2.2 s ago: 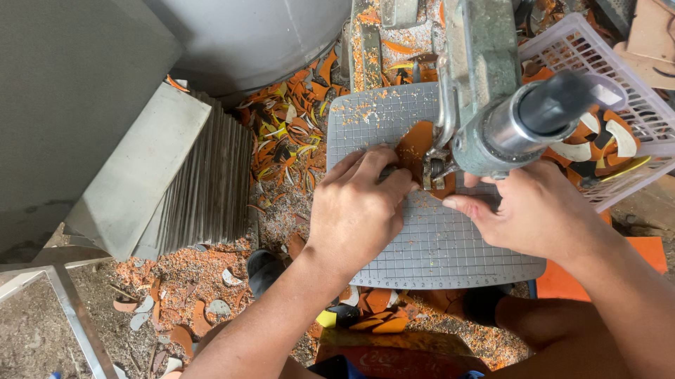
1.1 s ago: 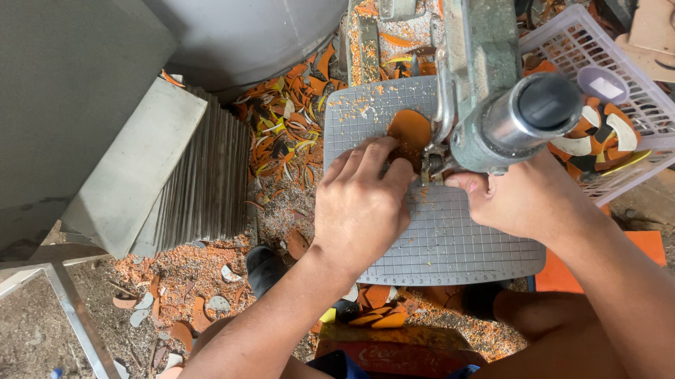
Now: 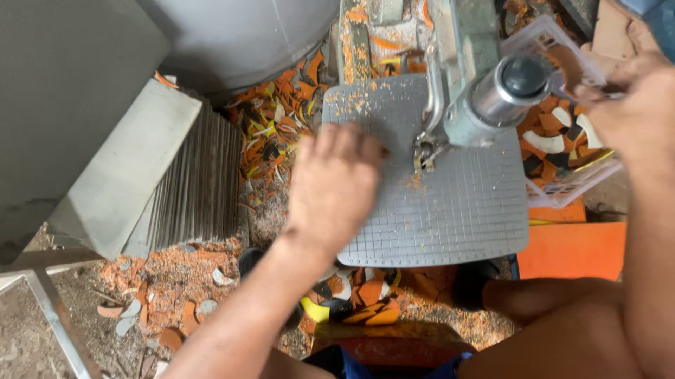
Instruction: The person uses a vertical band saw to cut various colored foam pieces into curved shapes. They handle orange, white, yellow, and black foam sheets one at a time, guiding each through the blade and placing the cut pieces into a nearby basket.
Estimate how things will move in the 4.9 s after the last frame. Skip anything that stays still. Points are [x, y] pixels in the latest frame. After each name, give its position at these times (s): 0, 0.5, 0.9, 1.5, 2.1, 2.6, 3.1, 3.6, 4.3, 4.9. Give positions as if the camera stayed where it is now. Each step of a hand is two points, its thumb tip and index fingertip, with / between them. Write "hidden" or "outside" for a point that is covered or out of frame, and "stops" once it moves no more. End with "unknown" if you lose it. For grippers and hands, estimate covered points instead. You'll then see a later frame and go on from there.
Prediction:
orange foam piece: hidden hidden hidden hidden [427, 309] [431, 212] [427, 200] [428, 196] [428, 194] [430, 190]
left hand: [358, 166]/[357, 151] [276, 183]/[255, 157] [282, 197]/[263, 185] [304, 207]/[283, 200] [323, 206]/[308, 200] [414, 266]/[400, 222] [410, 241]/[399, 214] [408, 235]/[399, 210] [414, 233]/[400, 213] [418, 228]/[403, 214]
right hand: [581, 92]/[612, 80] [409, 280]/[422, 272] [375, 288]/[390, 285] [377, 272]/[384, 255] [457, 308]/[442, 303] [469, 235]/[452, 210] [464, 216]/[449, 196] [464, 211]/[448, 192] [467, 204]/[451, 192] [467, 193]/[452, 181]

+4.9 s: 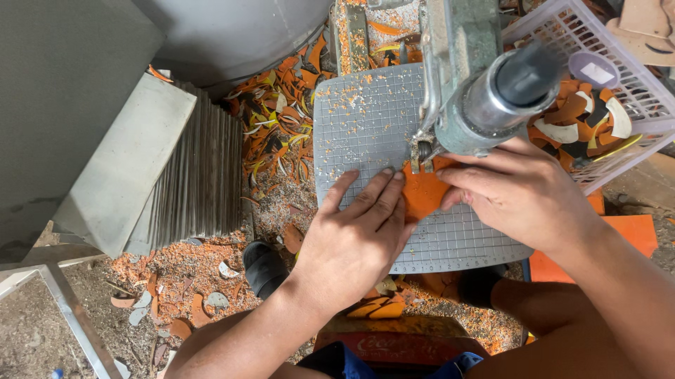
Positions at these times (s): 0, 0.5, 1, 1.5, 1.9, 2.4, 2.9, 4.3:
orange foam piece: [424, 189] [427, 184] [428, 179] [427, 177] [429, 174] [430, 172] [426, 169] [412, 140]
left hand: [409, 231]/[394, 215] [417, 224]/[398, 205] [421, 218]/[404, 189] [425, 212]/[405, 185] [428, 207]/[406, 182] [434, 202]/[408, 175] [401, 210]/[397, 170] [398, 208]/[401, 167]
right hand: [466, 191]/[448, 179] [468, 182]/[454, 166] [460, 177]/[457, 163] [460, 169]/[461, 151] [459, 160]/[458, 149] [458, 146]/[458, 142] [449, 185]/[464, 153] [441, 193]/[469, 178]

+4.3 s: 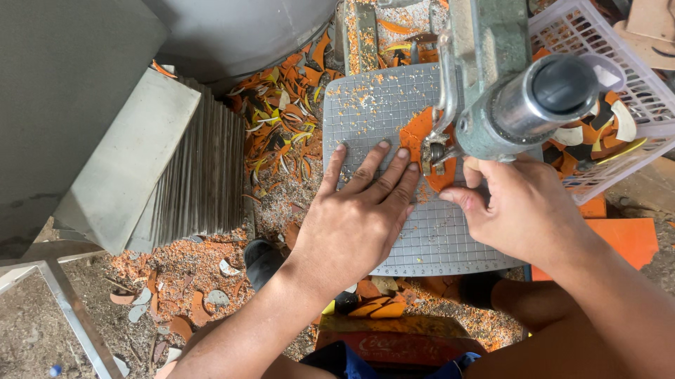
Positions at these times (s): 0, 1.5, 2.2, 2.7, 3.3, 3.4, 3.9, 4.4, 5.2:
orange foam piece: [423, 142] [415, 129] [408, 103] hidden hidden hidden hidden hidden hidden
white foam piece: hidden hidden hidden hidden [391, 280] [391, 280] [389, 271] [393, 340] [431, 204]
left hand: [409, 210]/[412, 169] [405, 208]/[411, 165] [401, 174]/[402, 147] [402, 161]/[391, 141] [262, 169]/[249, 160] [249, 173]/[244, 162] [278, 192]/[270, 176] [303, 207]/[292, 195] [410, 247]/[404, 216]
right hand: [450, 195]/[480, 181] [466, 168]/[476, 159] [461, 129]/[461, 107] [584, 103]/[622, 88] [392, 257]/[403, 246] [392, 258]/[407, 246] [392, 276]/[397, 248] [418, 336]/[406, 317] [462, 223]/[452, 203]

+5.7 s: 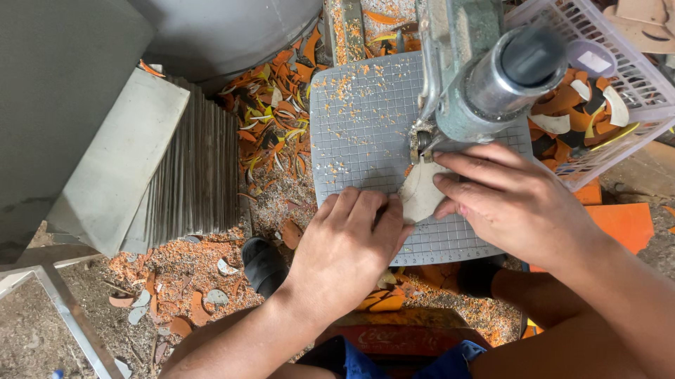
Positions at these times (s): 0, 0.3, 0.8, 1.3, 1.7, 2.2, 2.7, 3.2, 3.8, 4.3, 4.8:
white foam piece: [422, 192] [424, 192] [424, 191] [425, 189] [426, 182] [432, 175] [434, 172] [435, 169] [434, 160] [430, 166] [431, 164]
left hand: [407, 237]/[393, 209] [404, 238]/[395, 205] [406, 235]/[395, 202] [412, 231]/[398, 208] [417, 228]/[401, 206] [426, 217]/[406, 194] [429, 212]/[409, 190] [433, 204]/[412, 187] [441, 191]/[415, 182] [424, 215]/[406, 173] [414, 210]/[407, 151]
right hand: [461, 203]/[443, 186] [463, 212]/[446, 191] [463, 205]/[446, 190] [466, 196]/[450, 194] [472, 184]/[450, 178] [474, 169]/[458, 159] [464, 165]/[456, 143] [466, 157]/[459, 152] [464, 144]/[462, 135] [452, 172]/[461, 152] [428, 201]/[465, 192]

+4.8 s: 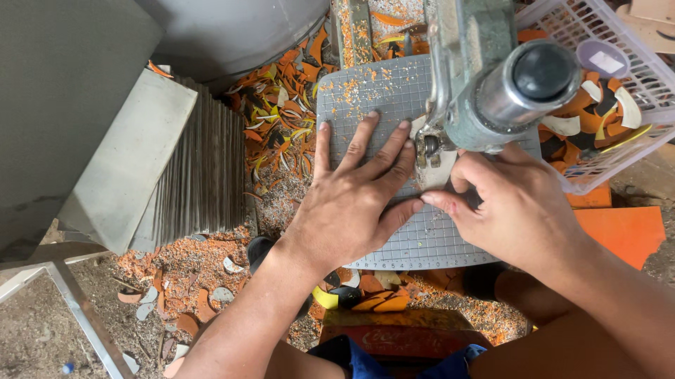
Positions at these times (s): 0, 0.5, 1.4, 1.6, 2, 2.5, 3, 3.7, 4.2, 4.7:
white foam piece: [433, 163] [428, 149] [415, 124] [411, 121] [405, 116] [402, 110] [403, 81] [565, 100] stops
left hand: [417, 209]/[410, 151] [420, 208]/[404, 144] [418, 209]/[397, 140] [417, 209]/[397, 141] [414, 209]/[394, 144] [413, 207]/[396, 142] [382, 161]/[393, 134] [389, 148]/[385, 129] [226, 158]/[204, 135] [239, 181]/[218, 164]
right hand: [431, 201]/[468, 191] [437, 196]/[471, 173] [456, 172]/[460, 151] [452, 167]/[463, 149] [446, 163]/[455, 135] [457, 159]/[450, 154] [460, 112]/[440, 78] [569, 143]/[597, 129] [397, 271]/[400, 256] [393, 286]/[384, 269]

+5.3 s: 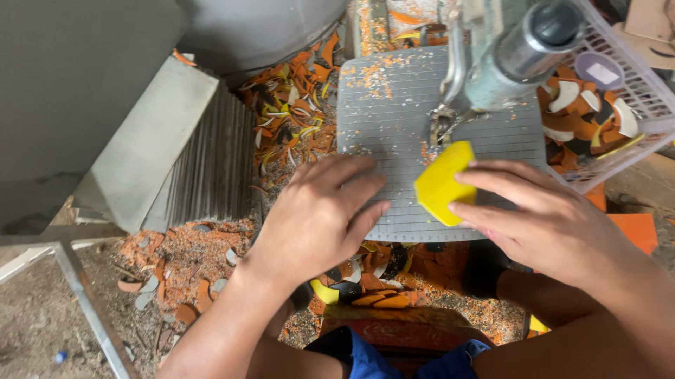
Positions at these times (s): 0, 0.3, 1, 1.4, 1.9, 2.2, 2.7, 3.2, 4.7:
yellow foam piece: [445, 183] [443, 183] [439, 176] [438, 176] [439, 174] [439, 174] [444, 172] [446, 171] [449, 159]
left hand: [383, 209]/[378, 184] [412, 233]/[412, 180] [418, 215]/[415, 169] [421, 215]/[416, 170] [420, 212]/[417, 167] [421, 210]/[416, 166] [431, 208]/[420, 162] [441, 204]/[422, 161] [418, 187]/[421, 160]
right hand: [477, 233]/[463, 207] [468, 229]/[471, 181] [441, 220]/[455, 181] [452, 212]/[452, 179] [451, 207]/[452, 175] [454, 203]/[453, 173] [461, 202]/[458, 171] [467, 195]/[460, 169] [453, 189]/[462, 172]

